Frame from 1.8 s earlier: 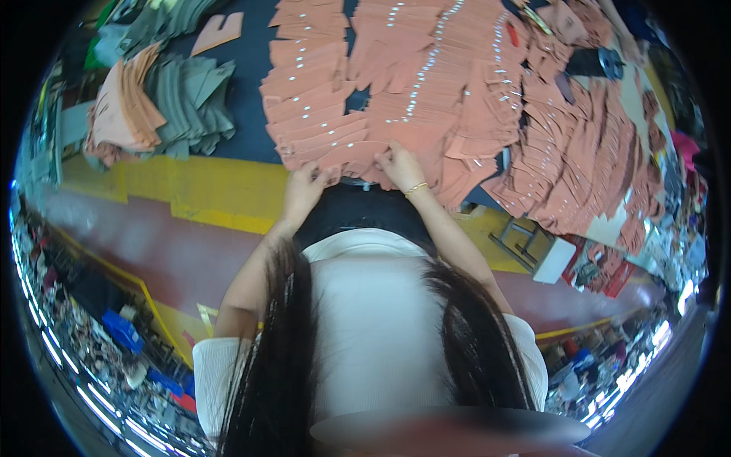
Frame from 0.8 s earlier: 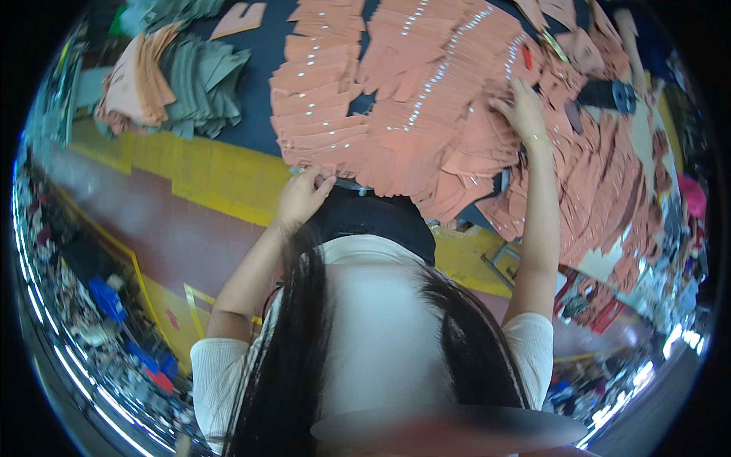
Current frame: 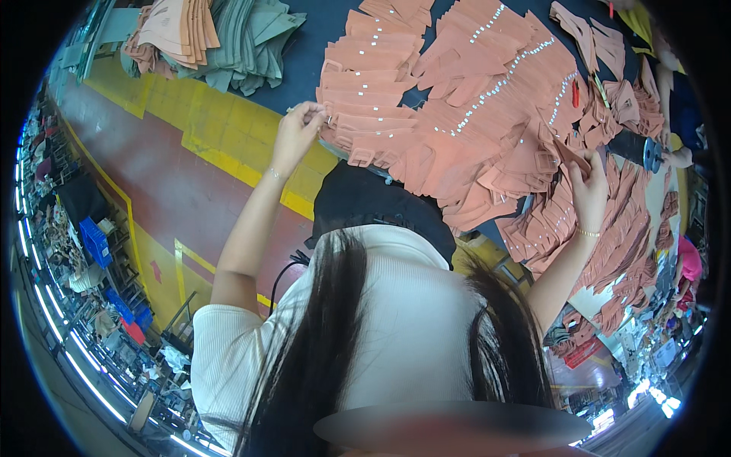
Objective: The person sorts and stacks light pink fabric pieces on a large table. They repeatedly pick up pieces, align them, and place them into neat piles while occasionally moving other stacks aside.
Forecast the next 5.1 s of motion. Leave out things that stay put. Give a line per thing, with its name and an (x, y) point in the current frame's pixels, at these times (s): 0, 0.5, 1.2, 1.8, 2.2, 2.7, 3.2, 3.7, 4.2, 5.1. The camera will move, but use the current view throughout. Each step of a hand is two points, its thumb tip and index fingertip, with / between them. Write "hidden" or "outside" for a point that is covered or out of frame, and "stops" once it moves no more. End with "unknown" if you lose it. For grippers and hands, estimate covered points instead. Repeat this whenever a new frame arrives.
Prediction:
pink fabric piece with buckle: (568, 153) (524, 164) (523, 162) (519, 164) (521, 164) (516, 162) (431, 132) (453, 109) (462, 106) (454, 102)
pink fabric piece with buckle: hidden (359, 96) (365, 101) (382, 122) (379, 126) (383, 62) (439, 108) (461, 95) (466, 91) (458, 88)
left hand: (324, 114)/(323, 113) (338, 97)/(338, 88) (354, 111)/(353, 102) (360, 120)/(360, 118) (359, 124)/(354, 120) (369, 58)/(379, 58) (430, 104)/(435, 118) (448, 109)/(448, 107) (458, 110)/(453, 103) (447, 116)/(447, 106)
right hand: (573, 159)/(575, 152) (543, 172)/(547, 164) (539, 170)/(542, 162) (534, 170)/(540, 165) (536, 171)/(539, 172) (522, 174)/(525, 169) (451, 129)/(451, 125) (458, 114)/(459, 110) (466, 113)/(466, 108) (468, 106)/(468, 101)

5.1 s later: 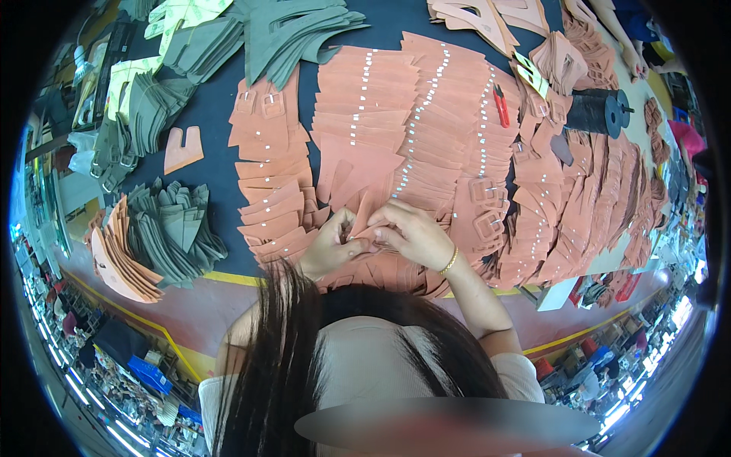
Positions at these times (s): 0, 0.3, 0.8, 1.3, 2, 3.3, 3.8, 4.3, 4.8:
pink fabric piece with buckle: (365, 226) (367, 233) (371, 247) (367, 251) (366, 253) (358, 268) (390, 211) (395, 200) (394, 189)
pink fabric piece with buckle: (361, 214) (359, 223) (362, 241) (359, 243) (358, 247) (349, 262) hidden hidden hidden
left hand: (367, 241)/(363, 226) (366, 243)/(369, 231) (368, 255)/(366, 246) (363, 258)/(359, 253) (362, 260)/(358, 248) (353, 279)/(353, 267) (435, 182)/(425, 142) (428, 175)/(421, 136) (420, 173)/(420, 138)
right hand: (378, 231)/(376, 223) (420, 195)/(418, 188) (436, 151)/(431, 146) (436, 138)/(438, 131) (433, 125)/(450, 93) (442, 147)/(442, 132) (441, 122)/(445, 116) (437, 129)/(431, 123) (430, 139)/(433, 126)

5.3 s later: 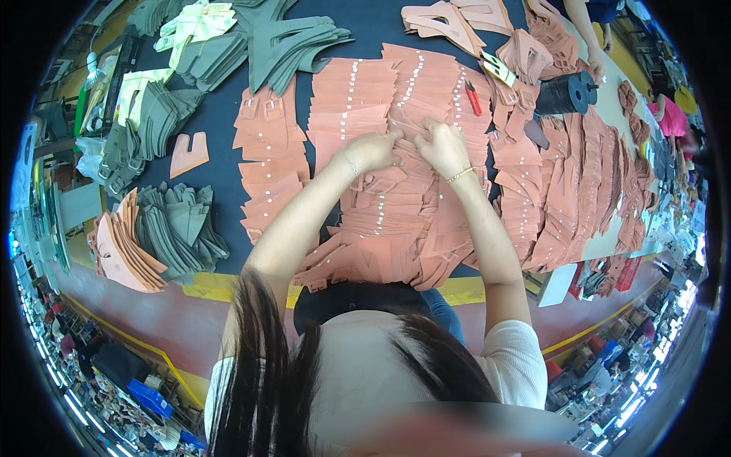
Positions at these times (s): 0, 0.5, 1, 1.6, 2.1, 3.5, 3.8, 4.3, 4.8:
pink fabric piece with buckle: (382, 179) (356, 181) hidden hidden hidden hidden hidden hidden hidden
large pink fabric piece with straps: (415, 133) (486, 129) (366, 224) (386, 237) (296, 194) (561, 188) (547, 152) (526, 242) (499, 209)
left hand: (399, 166)/(397, 139) (380, 164)/(373, 136) (391, 180)/(391, 180) (382, 241)/(379, 195) (272, 187)/(267, 166) (550, 183)/(551, 176) (540, 154)/(538, 144) (537, 227)/(534, 221) (510, 199)/(510, 183)
right hand: (417, 135)/(421, 129) (514, 159)/(516, 146) (397, 211)/(400, 194) (395, 228)/(397, 215) (408, 220)/(410, 208) (471, 300)/(473, 294) (479, 295)/(482, 287) (472, 299)/(476, 288) (466, 304)/(469, 290)

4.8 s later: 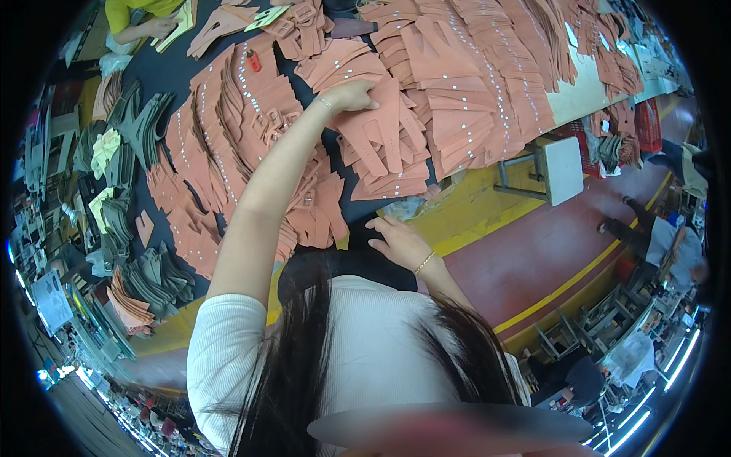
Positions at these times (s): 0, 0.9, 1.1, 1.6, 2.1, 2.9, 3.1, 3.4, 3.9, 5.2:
large pink fabric piece with straps: (375, 123) (340, 98) (340, 98) hidden hidden hidden hidden hidden hidden hidden
pink fabric piece with buckle: hidden hidden hidden (298, 120) (294, 127) (281, 129) (271, 129) (255, 166) (247, 214) (238, 224)
pink fabric piece with buckle: hidden hidden hidden hidden hidden (220, 252) (218, 250) (213, 242) (199, 244) (228, 213)
left hand: (376, 106)/(373, 91) (245, 235)/(235, 224) (224, 269)/(214, 261) (229, 283)/(215, 279) (232, 273)/(218, 266) (216, 264)/(208, 256) (208, 258)/(207, 254) (210, 251)/(207, 248) (197, 262)/(193, 264) (227, 236)/(225, 228)
right hand: (372, 244)/(371, 226) (318, 192)/(316, 180) (287, 143)/(287, 132) (287, 121)/(275, 98) (281, 117)/(270, 104) (286, 119)/(277, 114) (278, 127)/(272, 121) (263, 161)/(259, 156) (248, 221)/(246, 213) (223, 126)/(225, 121)

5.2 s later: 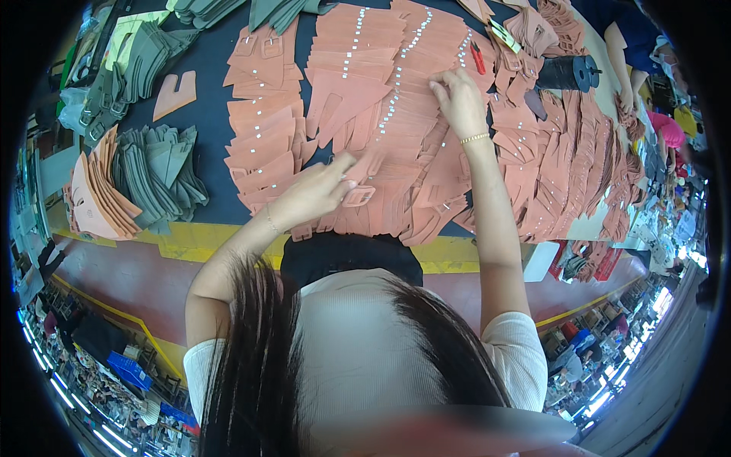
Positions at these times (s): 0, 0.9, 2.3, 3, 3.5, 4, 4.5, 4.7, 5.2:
pink fabric piece with buckle: (363, 183) (412, 136) hidden hidden hidden hidden hidden hidden hidden
pink fabric piece with buckle: (365, 166) (415, 124) hidden hidden hidden hidden hidden hidden hidden
large pink fabric piece with straps: hidden (423, 83) (432, 192) (521, 225) (518, 172) (526, 174) (526, 163) (526, 163) hidden
left hand: (351, 190)/(348, 178) (401, 121)/(411, 113) (414, 147)/(420, 143) (507, 206)/(505, 199) (511, 156)/(504, 149) (515, 152)/(517, 126) (297, 121)/(282, 108) (241, 175)/(234, 169) (238, 193)/(232, 185)
right hand: (432, 86)/(434, 83) (425, 88)/(431, 81) (459, 179)/(467, 163) (539, 245)/(539, 241) (540, 267)/(540, 264) (532, 244)/(534, 238) (480, 160)/(482, 148) (462, 132)/(466, 111) (463, 133)/(468, 106)

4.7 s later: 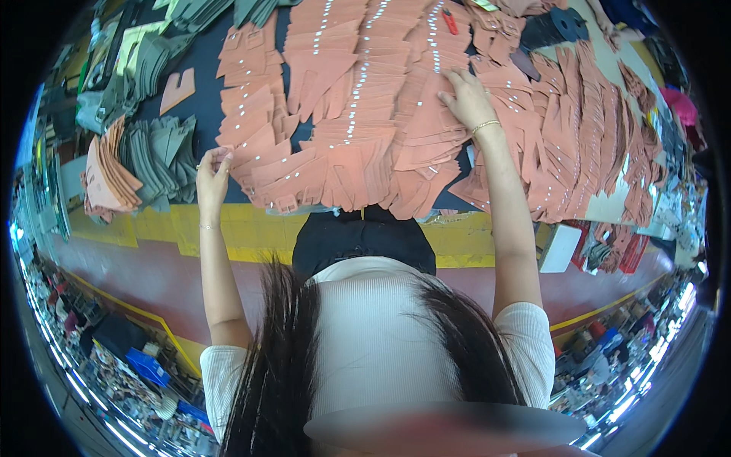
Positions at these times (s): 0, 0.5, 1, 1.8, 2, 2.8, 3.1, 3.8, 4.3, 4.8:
pink fabric piece with buckle: hidden (444, 108) (444, 108) (445, 110) (451, 117) (320, 182) (333, 174) (336, 156) stops
pink fabric piece with buckle: hidden (262, 162) (262, 162) (258, 154) (261, 150) (301, 152) (309, 150) (318, 136) (320, 131) (323, 128)
left hand: (231, 152)/(226, 148) (229, 169)/(224, 163) (242, 178)/(239, 169) (256, 164)/(255, 156) (260, 164)/(254, 161) (294, 174)/(287, 171) (312, 188)/(297, 172) (320, 165)/(323, 147) (321, 158)/(325, 142) (323, 154)/(326, 138)
right hand: (445, 94)/(446, 74) (447, 97)/(448, 69) (449, 93)/(450, 66) (465, 100)/(465, 92) (484, 110)/(484, 102) (328, 172)/(324, 165) (334, 157)/(334, 151) (392, 81)/(392, 67) (380, 72)/(384, 55) (379, 55)/(385, 38)

